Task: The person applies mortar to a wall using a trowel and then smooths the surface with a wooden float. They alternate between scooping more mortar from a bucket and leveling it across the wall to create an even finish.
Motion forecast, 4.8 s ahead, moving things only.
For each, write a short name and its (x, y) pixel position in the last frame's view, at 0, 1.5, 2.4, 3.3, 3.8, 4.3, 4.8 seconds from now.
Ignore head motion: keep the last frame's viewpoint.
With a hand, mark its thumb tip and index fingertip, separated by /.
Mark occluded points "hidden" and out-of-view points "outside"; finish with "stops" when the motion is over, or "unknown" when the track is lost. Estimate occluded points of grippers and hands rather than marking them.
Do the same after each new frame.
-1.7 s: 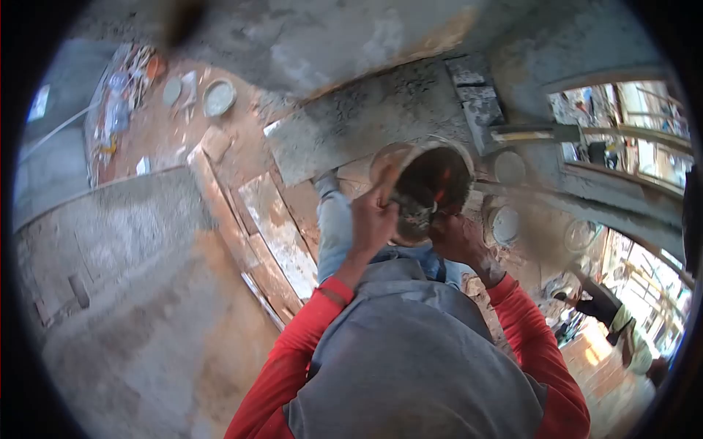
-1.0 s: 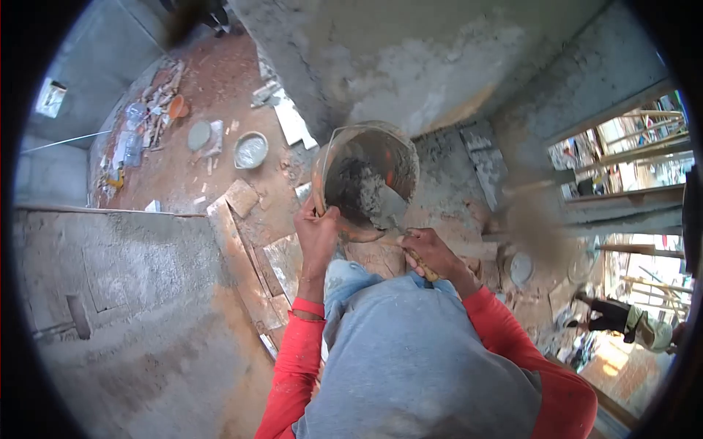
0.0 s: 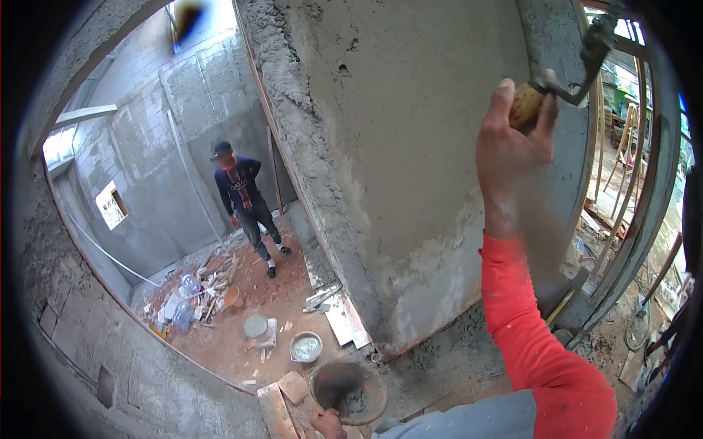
mortar bucket: (347, 392) (409, 355) (338, 407) (422, 321) (421, 334) (352, 388) (367, 381)
steel trowel with wooden handle: (569, 88) (431, 164) (393, 84) (435, 340) (444, 312) (525, 74) (402, 332)
left hand: (331, 411)/(327, 407) (392, 375)/(390, 369) (329, 425)/(322, 420) (401, 342)/(396, 325) (405, 355)/(402, 349) (337, 408)/(333, 405) (351, 398)/(350, 399)
right hand: (512, 81)/(546, 72) (434, 183)/(437, 176) (414, 115)/(411, 100) (438, 342)/(441, 347) (454, 316)/(443, 319) (476, 81)/(499, 69) (426, 347)/(415, 339)

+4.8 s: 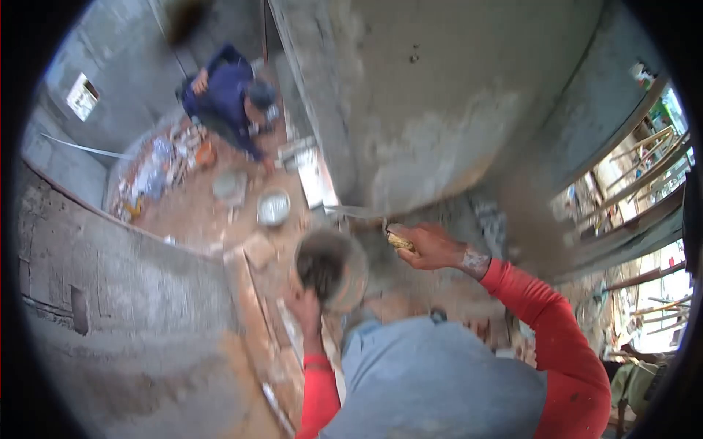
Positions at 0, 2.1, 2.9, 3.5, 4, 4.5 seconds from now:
mortar bucket: (328, 270) (281, 277) (460, 207) (404, 204) (336, 241) (284, 270)
steel trowel with wooden handle: (379, 224) hidden (463, 224) (420, 199) (348, 110) (253, 17)
left hand: (308, 290)/(307, 290) (274, 297)/(273, 297) (425, 221)/(429, 189) (378, 227)/(372, 224) unknown

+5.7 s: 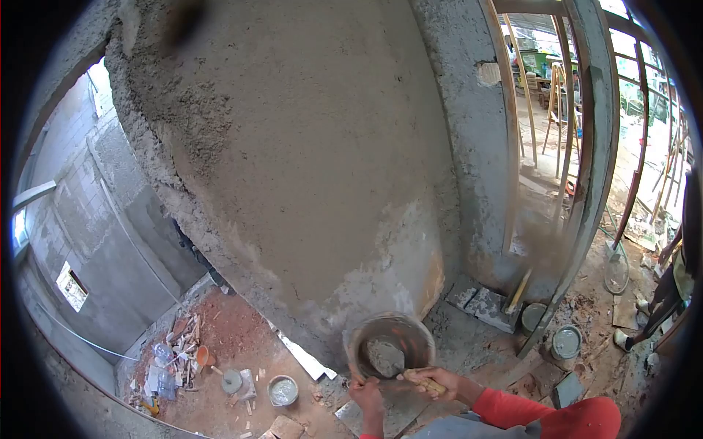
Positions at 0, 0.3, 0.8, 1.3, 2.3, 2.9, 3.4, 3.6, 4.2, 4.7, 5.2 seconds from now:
mortar bucket: (390, 350) (353, 362) hidden hidden (467, 372) (484, 359) stops
steel trowel with wooden handle: (400, 369) (360, 313) hidden hidden (493, 363) (493, 363) (493, 363) (493, 363) (493, 363) hidden hidden
long wooden float: (518, 291) (518, 291) (518, 291) (518, 291) (518, 291) (518, 291) (511, 294) (495, 298) (388, 238) (342, 167) (313, 80)
left hand: (376, 379)/(370, 369) (345, 392)/(334, 383) unknown
right hand: (412, 371)/(397, 377) (371, 319)/(348, 325) unknown

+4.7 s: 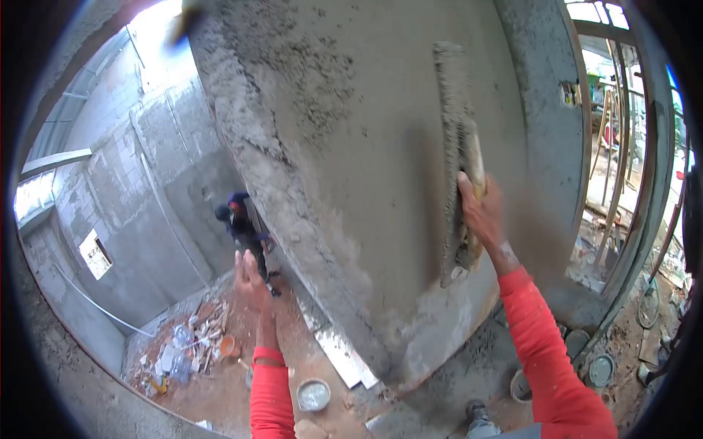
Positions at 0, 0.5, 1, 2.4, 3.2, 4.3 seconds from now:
long wooden float: (460, 167) (409, 68) (360, 37) (302, 46) (343, 103) (291, 74)
left hand: (254, 258)/(238, 252) (254, 208)/(254, 195) (257, 205)/(261, 197) (260, 204)/(262, 202) (259, 201)/(264, 208) (260, 203)/(261, 200)
right hand: (463, 177)/(473, 186) (396, 35)/(413, 46) (345, 15)/(363, 18) (306, 40)/(313, 25) (319, 77)/(336, 66) (263, 38)/(287, 37)

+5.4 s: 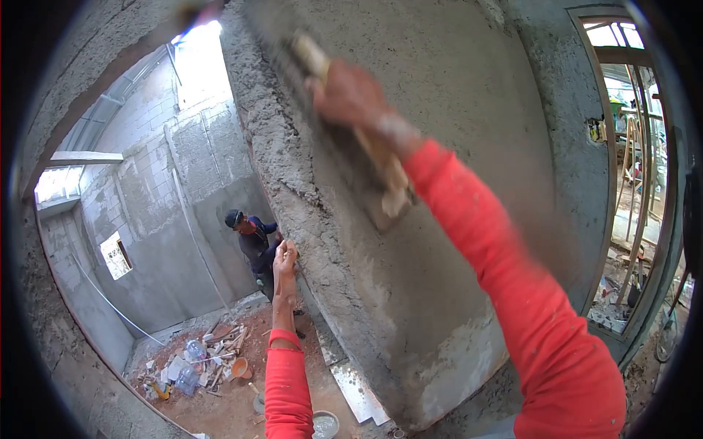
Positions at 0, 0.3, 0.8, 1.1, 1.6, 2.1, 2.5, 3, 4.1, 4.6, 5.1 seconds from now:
long wooden float: (341, 121) (439, 142) (365, 195) (378, 255) (414, 107) (465, 201) (345, 119) (464, 80) (354, 351) (396, 411) (400, 407)
left hand: (289, 243)/(292, 239) (287, 246)/(290, 238) (286, 247)/(294, 237) (285, 249)/(289, 237) (284, 251)/(293, 234) (281, 253)/(286, 240) (283, 252)/(287, 238) (281, 255)/(287, 239) (236, 216)/(232, 201) (354, 150)/(351, 134) (353, 148)/(347, 131)
right hand: (314, 86)/(339, 82) (432, 108)/(443, 119) (369, 219)/(390, 205) (381, 274)/(399, 256) (398, 66)/(415, 79) (467, 176)/(474, 187) (334, 100)/(351, 92) (458, 46)/(462, 55) (377, 363)/(379, 348) (408, 427)/(416, 415) (414, 422)/(423, 408)

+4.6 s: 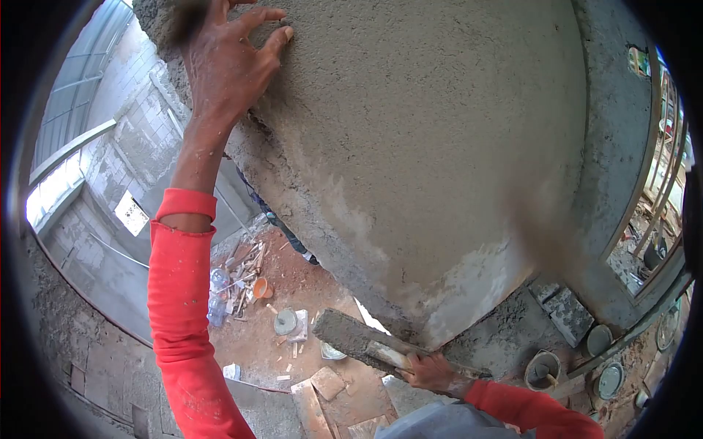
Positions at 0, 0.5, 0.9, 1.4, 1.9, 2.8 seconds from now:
long wooden float: (390, 353) (395, 349) (397, 349) (384, 246) (393, 53) outside
left hand: (285, 34)/(276, 15) (287, 32)/(275, 14) (244, 28)/(231, 6) (204, 147)/(212, 143) (227, 150)/(245, 131) (225, 156)/(246, 135)
right hand: (402, 374)/(411, 360) (408, 368)/(419, 353) (411, 369)/(419, 350) (398, 282)/(415, 268) (363, 10)/(397, 18) outside

